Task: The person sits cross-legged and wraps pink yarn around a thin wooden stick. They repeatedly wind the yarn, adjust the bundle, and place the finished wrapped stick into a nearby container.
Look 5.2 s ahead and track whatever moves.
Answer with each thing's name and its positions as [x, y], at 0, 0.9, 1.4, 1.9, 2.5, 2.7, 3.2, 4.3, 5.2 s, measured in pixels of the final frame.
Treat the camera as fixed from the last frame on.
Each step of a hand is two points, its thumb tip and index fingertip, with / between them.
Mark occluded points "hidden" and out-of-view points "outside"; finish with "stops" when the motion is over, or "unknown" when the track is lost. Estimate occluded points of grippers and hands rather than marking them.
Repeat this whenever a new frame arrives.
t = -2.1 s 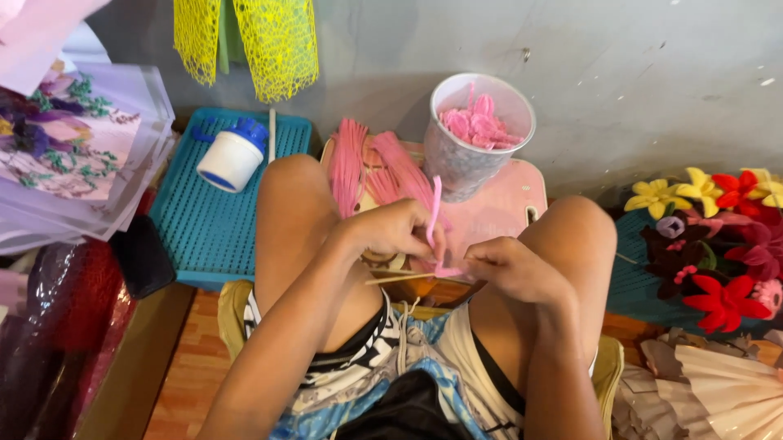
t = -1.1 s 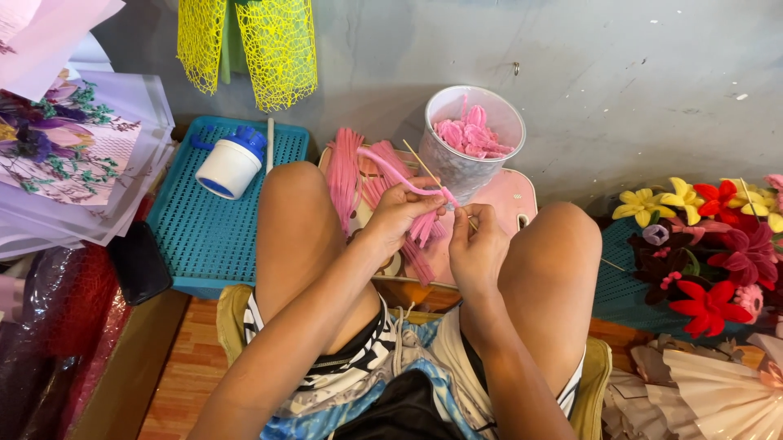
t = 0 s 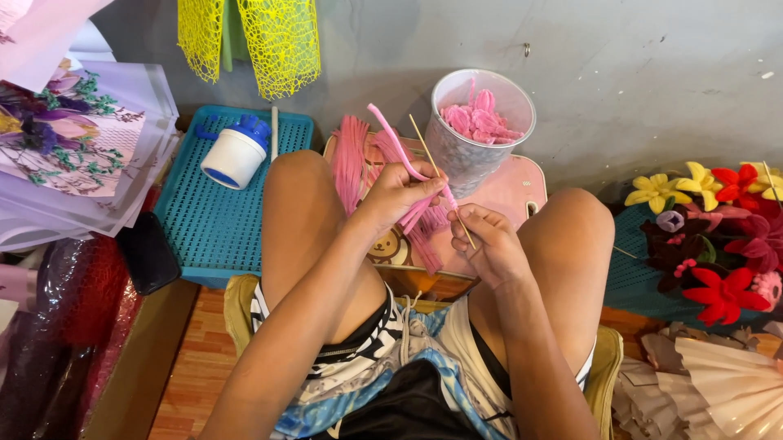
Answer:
thin wooden stick: [443, 182] [445, 194] [448, 188] [436, 178] [441, 184] [435, 176] [432, 169] [490, 151] [494, 148]
small bunch of pink pipe cleaners: [423, 187] [434, 211] [431, 199] [425, 199] [436, 209] [434, 206] [422, 188] [414, 169] [416, 174]
left hand: [449, 181]/[448, 173] [464, 212]/[459, 208] [459, 190]/[456, 189] [448, 190]/[444, 190] [462, 201]/[458, 202] [459, 197]/[455, 198] [445, 182]/[439, 180] [413, 167]/[414, 148] [417, 164]/[402, 149]
right hand: [463, 211]/[453, 217] [467, 211]/[460, 222] [461, 206]/[457, 203] [452, 210]/[453, 207] [459, 207]/[462, 211] [457, 203]/[457, 205] [452, 205]/[457, 193] [499, 197]/[500, 182] [504, 193]/[502, 186]

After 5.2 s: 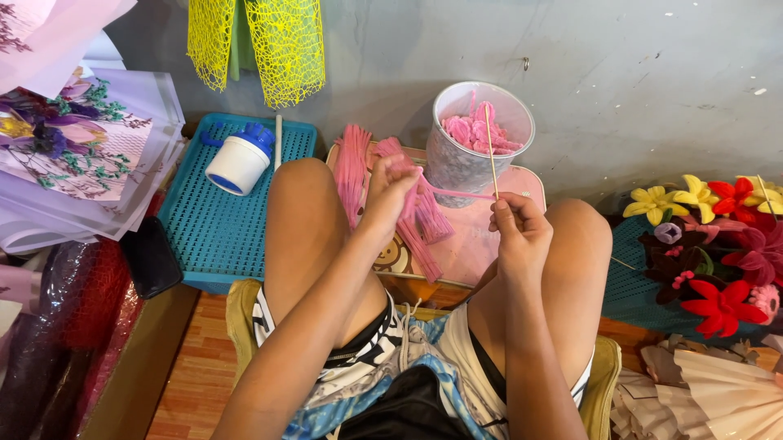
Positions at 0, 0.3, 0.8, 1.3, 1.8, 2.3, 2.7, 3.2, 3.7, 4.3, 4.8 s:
thin wooden stick: [492, 159] [501, 157] [436, 223] [459, 219] [490, 194] [510, 181] [426, 261] [491, 192] [511, 178] [490, 181] [472, 206]
small bunch of pink pipe cleaners: [416, 183] [415, 188] [427, 205] [420, 182] [449, 221] [441, 195] [439, 204] [460, 216] [459, 212] [457, 215] [452, 209]
left hand: [418, 174]/[403, 159] [425, 178]/[427, 179] [435, 210]/[440, 202] [437, 181]/[430, 174] [456, 235]/[455, 225] [452, 203]/[448, 198] [448, 204]/[448, 197] [463, 227]/[460, 222] [459, 222]/[457, 219] [462, 227]/[456, 223] [457, 222]/[456, 218]
right hand: [502, 202]/[500, 196] [508, 200]/[504, 195] [447, 236]/[443, 233] [488, 232]/[484, 230] [507, 205]/[505, 208] [523, 204]/[522, 205] [461, 259]/[460, 262] [517, 206]/[515, 206] [529, 200]/[524, 203] [513, 209]/[509, 208] [502, 226]/[501, 231]

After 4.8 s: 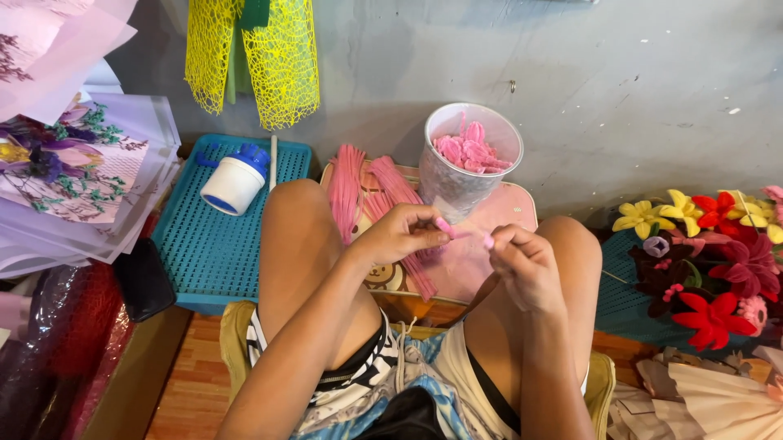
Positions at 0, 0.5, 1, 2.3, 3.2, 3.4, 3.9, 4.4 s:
thin wooden stick: [465, 225] [443, 257] [422, 285] [430, 274] [443, 188] [430, 194] [437, 204] [426, 191]
small bunch of pink pipe cleaners: [445, 229] [450, 245] [447, 256] [442, 264] [441, 218] [433, 221] [435, 227] [429, 220]
left hand: [451, 241]/[449, 237] [453, 257]/[450, 251] [445, 261]/[445, 254] [438, 269]/[437, 267] [450, 211]/[445, 200] [442, 210]/[436, 202] [445, 225]/[444, 221] [435, 205]/[435, 203]
right hand: [495, 245]/[493, 249] [477, 261]/[476, 270] [464, 277]/[458, 284] [463, 272]/[464, 275] [462, 227]/[455, 231] [451, 227]/[450, 230] [452, 235]/[445, 237] [445, 230]/[441, 228]

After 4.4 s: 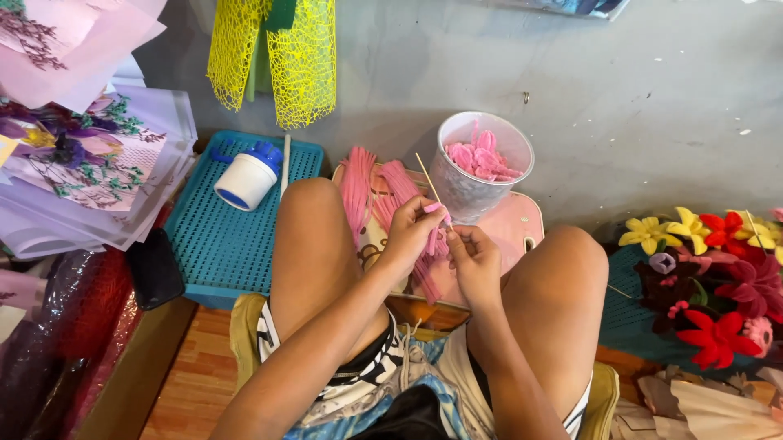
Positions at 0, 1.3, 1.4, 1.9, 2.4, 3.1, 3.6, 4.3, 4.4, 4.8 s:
thin wooden stick: [436, 196] [427, 215] [430, 214] [429, 208] [434, 216] [476, 199] [452, 208] [450, 200] [438, 200] [408, 221]
small bunch of pink pipe cleaners: [437, 224] [436, 246] [436, 244] [432, 235] [399, 203] [404, 218] [437, 242] [439, 216] [419, 204] [395, 193]
left hand: [444, 210]/[444, 208] [445, 229]/[442, 234] [442, 228]/[439, 233] [454, 237]/[455, 230] [419, 196]/[415, 197] [427, 209]/[423, 216] [452, 218]/[463, 221] [445, 212]/[447, 221] [424, 199]/[429, 205] [403, 176]/[401, 182]
right hand: [452, 234]/[449, 233] [453, 242]/[451, 239] [453, 243]/[451, 239] [458, 242]/[457, 230] [464, 242]/[450, 236] [484, 237]/[476, 233] [452, 236]/[449, 235] [460, 235]/[454, 246] [452, 239]/[446, 250] [425, 260]/[421, 265]

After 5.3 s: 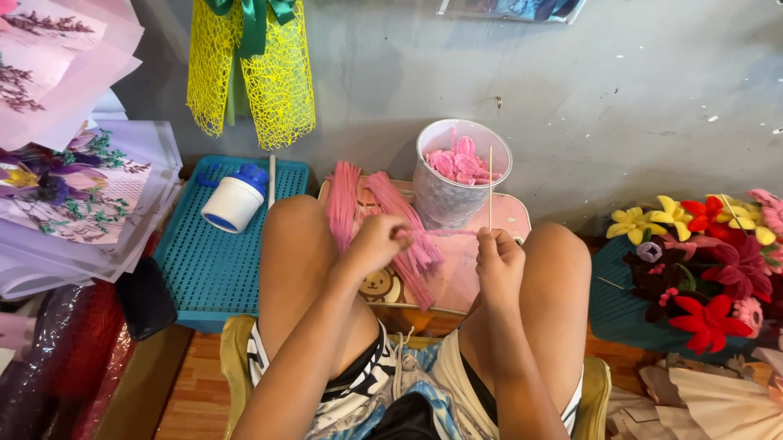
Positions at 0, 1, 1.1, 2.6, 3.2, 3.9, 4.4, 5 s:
thin wooden stick: [491, 196] [467, 198] [459, 198] [428, 213] [438, 207] [446, 208] [456, 204] [470, 204]
small bunch of pink pipe cleaners: [410, 235] [405, 203] [415, 211] [427, 219] [379, 194] [422, 217] [434, 239] [443, 237]
left hand: [412, 243]/[414, 233] [411, 208]/[406, 202] [420, 215]/[420, 214] [429, 223]/[425, 215] [383, 194]/[383, 194] [424, 219]/[421, 215] [431, 219]/[428, 209] [424, 217]/[420, 214]
right hand: [484, 233]/[476, 244] [463, 232]/[457, 232] [449, 236]/[449, 230] [433, 249]/[430, 253] [450, 250]/[443, 257] [445, 237]/[449, 234] [441, 239]/[437, 251] [446, 236]/[443, 246]

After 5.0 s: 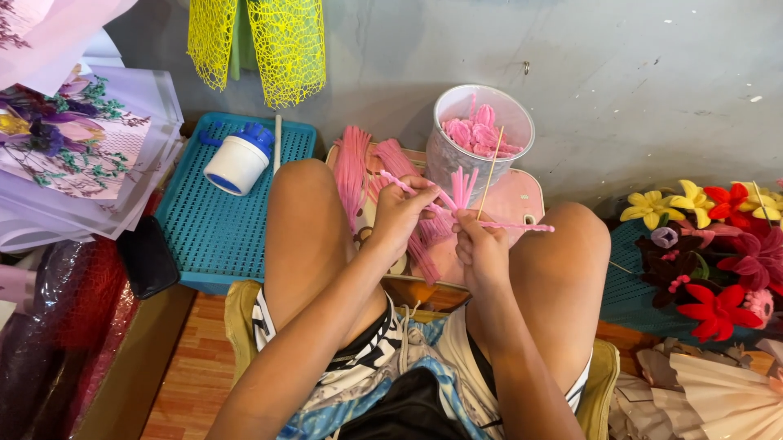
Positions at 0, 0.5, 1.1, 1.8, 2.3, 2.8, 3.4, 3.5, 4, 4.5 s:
thin wooden stick: [489, 177] [474, 189] [485, 185] [438, 184] [471, 168] [444, 183] [481, 177] [482, 176] [480, 176] [540, 172]
small bunch of pink pipe cleaners: [458, 210] [451, 211] [459, 211] [434, 223] [457, 213] [446, 219] [452, 209] [451, 210] [449, 203] [438, 203]
left hand: [439, 188]/[434, 185] [445, 189]/[440, 181] [437, 191]/[431, 183] [443, 203]/[441, 185] [433, 186]/[428, 183] [432, 192]/[429, 184] [453, 211]/[451, 207] [453, 209]/[450, 209] [458, 205]/[456, 196] [448, 208]/[440, 207]
right hand: [461, 210]/[457, 220] [456, 213]/[456, 221] [455, 215]/[452, 222] [434, 226]/[432, 242] [456, 214]/[451, 230] [446, 227]/[445, 239] [462, 214]/[454, 231] [464, 213]/[456, 232] [471, 208]/[459, 217] [507, 202]/[500, 201]

